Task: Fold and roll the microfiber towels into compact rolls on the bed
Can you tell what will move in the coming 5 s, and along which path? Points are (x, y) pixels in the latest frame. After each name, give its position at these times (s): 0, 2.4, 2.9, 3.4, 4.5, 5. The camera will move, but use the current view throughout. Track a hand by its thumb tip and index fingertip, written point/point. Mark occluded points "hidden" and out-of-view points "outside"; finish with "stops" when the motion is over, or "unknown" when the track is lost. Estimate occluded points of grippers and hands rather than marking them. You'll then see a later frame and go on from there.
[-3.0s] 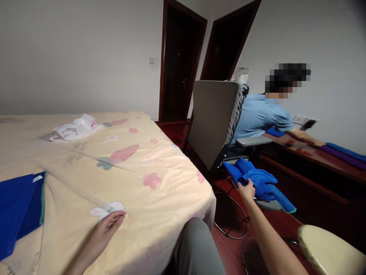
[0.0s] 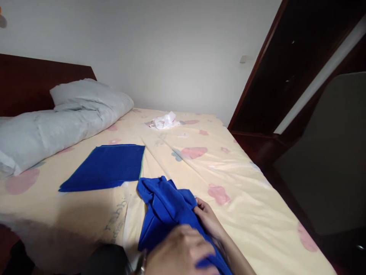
blue microfiber towel: (170, 214) hidden (211, 88) (202, 176) hidden (229, 69)

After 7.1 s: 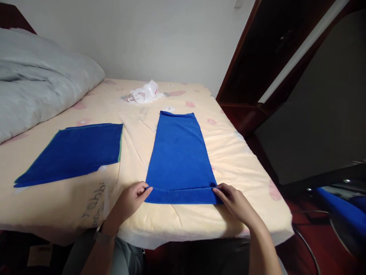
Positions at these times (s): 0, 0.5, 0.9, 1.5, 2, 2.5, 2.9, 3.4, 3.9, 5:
left hand: (151, 189)/(147, 194) (151, 192)/(147, 196) (150, 191)/(148, 192) (150, 189)/(154, 191) (158, 203)/(159, 195) (150, 185)/(154, 184) (152, 190)/(158, 190) (142, 199)/(156, 192) (146, 190)/(151, 185) (150, 181)/(148, 182)
right hand: (215, 188)/(214, 193) (215, 193)/(215, 196) (214, 191)/(214, 193) (214, 190)/(214, 191) (215, 187)/(215, 189) (214, 186)/(215, 188) (213, 187)/(214, 188) (216, 186)/(214, 185) (216, 191)/(212, 186) (213, 182)/(212, 182)

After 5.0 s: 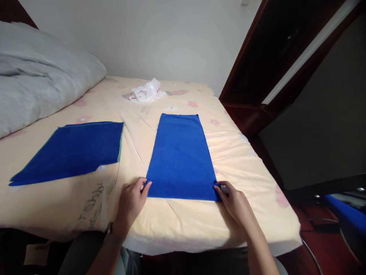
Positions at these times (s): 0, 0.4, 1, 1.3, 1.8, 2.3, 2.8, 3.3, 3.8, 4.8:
blue microfiber towel: (181, 157) (181, 156) (180, 156) (181, 156) (181, 148) (181, 146) (181, 147) (182, 154) (182, 146) (182, 148)
left hand: (150, 183)/(147, 183) (146, 182)/(145, 177) (144, 195)/(152, 186) (144, 188)/(149, 182) (151, 170)/(148, 164) (151, 166)/(144, 174) (151, 167)/(145, 169) (144, 182)/(153, 176) (150, 167)/(151, 169) (152, 164)/(146, 174)
right hand: (216, 185)/(215, 184) (218, 185)/(219, 180) (219, 194)/(211, 181) (218, 195)/(212, 183) (216, 172)/(212, 168) (213, 167)/(213, 172) (214, 168)/(215, 171) (223, 191)/(212, 178) (218, 167)/(215, 169) (214, 162)/(214, 164)

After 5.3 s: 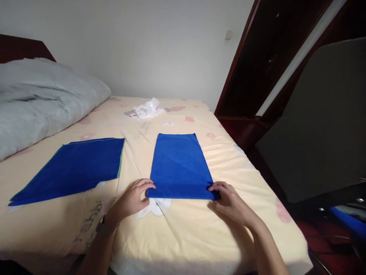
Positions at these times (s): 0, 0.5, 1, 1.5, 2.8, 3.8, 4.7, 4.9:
blue microfiber towel: (180, 167) (179, 160) (180, 164) (180, 167) (178, 170) (177, 177) (176, 167) (176, 168)
left hand: (146, 195)/(156, 188) (153, 180)/(151, 184) (151, 181)/(146, 190) (153, 182)/(146, 185) (148, 182)/(143, 193) (141, 206)/(152, 194) (149, 176)/(144, 183) (148, 176)/(145, 183)
right hand: (216, 200)/(210, 190) (213, 178)/(211, 176) (212, 181)/(211, 184) (213, 181)/(215, 183) (211, 180)/(210, 182) (213, 200)/(207, 191) (204, 173)/(208, 170) (204, 171)/(206, 173)

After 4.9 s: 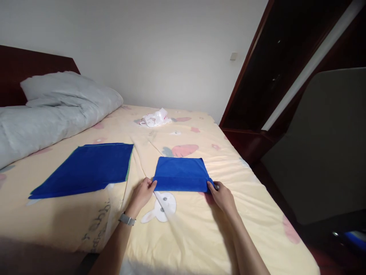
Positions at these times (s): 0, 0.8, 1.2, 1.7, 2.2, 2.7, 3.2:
left hand: (155, 181)/(152, 187) (158, 179)/(155, 190) (157, 178)/(159, 187) (155, 182)/(154, 179) (154, 186)/(157, 180) (157, 182)/(156, 186) (157, 179)/(153, 181)
right hand: (209, 181)/(211, 183) (212, 179)/(213, 178) (209, 184)/(209, 182) (210, 189)/(210, 182) (214, 188)/(212, 184) (211, 186)/(212, 191) (211, 184)/(213, 181)

